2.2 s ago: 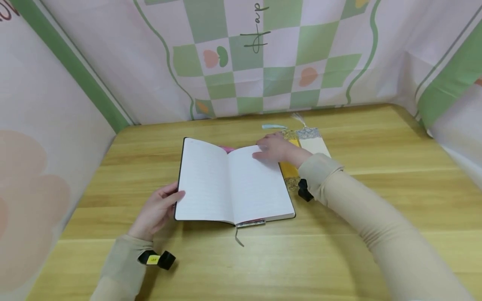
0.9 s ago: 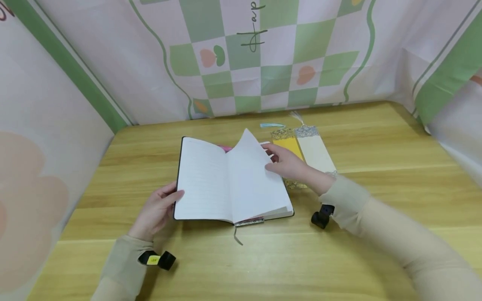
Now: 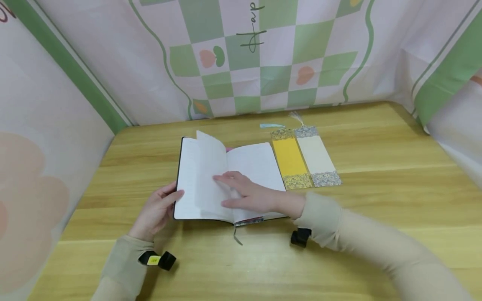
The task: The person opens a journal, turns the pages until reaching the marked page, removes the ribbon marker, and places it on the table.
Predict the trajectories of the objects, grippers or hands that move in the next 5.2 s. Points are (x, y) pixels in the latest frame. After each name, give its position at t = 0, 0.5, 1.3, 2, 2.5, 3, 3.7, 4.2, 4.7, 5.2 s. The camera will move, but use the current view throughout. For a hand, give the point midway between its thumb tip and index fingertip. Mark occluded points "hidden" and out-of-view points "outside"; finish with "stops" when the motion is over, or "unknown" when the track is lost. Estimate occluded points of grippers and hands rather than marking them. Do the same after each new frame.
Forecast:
right hand: (228, 190) (221, 207) (260, 152) (265, 147) (271, 148) (278, 154) (271, 159) (235, 190) (217, 208) (217, 210)

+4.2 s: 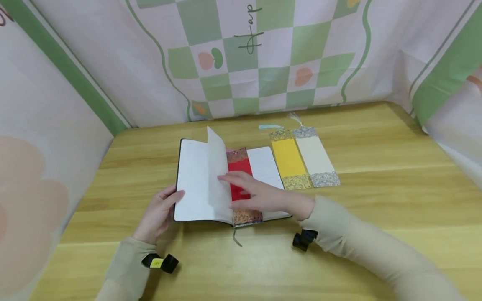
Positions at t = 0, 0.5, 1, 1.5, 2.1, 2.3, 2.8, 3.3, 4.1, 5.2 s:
red bookmark with pink tassel: (242, 185) (242, 185) (242, 185) (242, 185) (242, 185) (242, 186) (242, 185) (246, 183) hidden (338, 152)
right hand: (233, 191) (216, 209) (216, 212) (250, 169) (263, 168) (261, 170) (260, 175) (263, 169) unknown

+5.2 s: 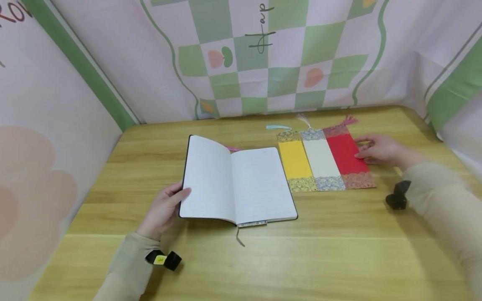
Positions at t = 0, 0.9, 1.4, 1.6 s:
right hand: (364, 149) (356, 146) (306, 154) unknown

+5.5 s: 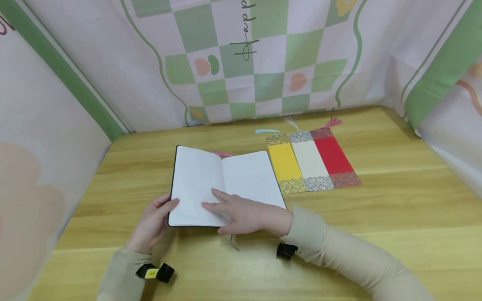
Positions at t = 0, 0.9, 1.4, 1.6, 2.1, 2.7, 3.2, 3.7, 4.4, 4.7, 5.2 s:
right hand: (219, 217) (261, 166) (261, 165) (262, 166) (263, 168) (266, 163) (246, 168) (218, 199) (210, 219) (213, 211) (250, 162)

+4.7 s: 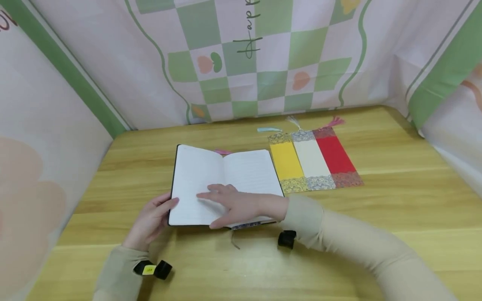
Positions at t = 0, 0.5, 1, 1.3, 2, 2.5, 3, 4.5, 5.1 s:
right hand: (215, 210) (253, 161) (263, 163) (264, 165) (265, 169) (271, 168) (267, 163) (228, 223) (251, 182)

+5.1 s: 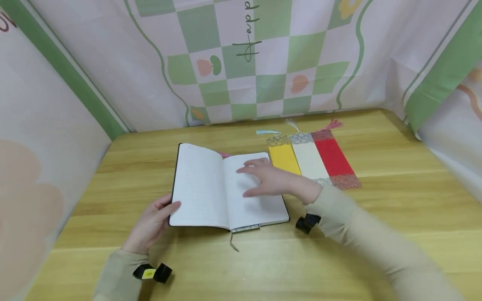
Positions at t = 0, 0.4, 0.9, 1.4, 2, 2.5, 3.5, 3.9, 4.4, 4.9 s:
right hand: (250, 184) (263, 164) (262, 166) (265, 167) (266, 164) (268, 162) (237, 182) (221, 210) (220, 216) (230, 198)

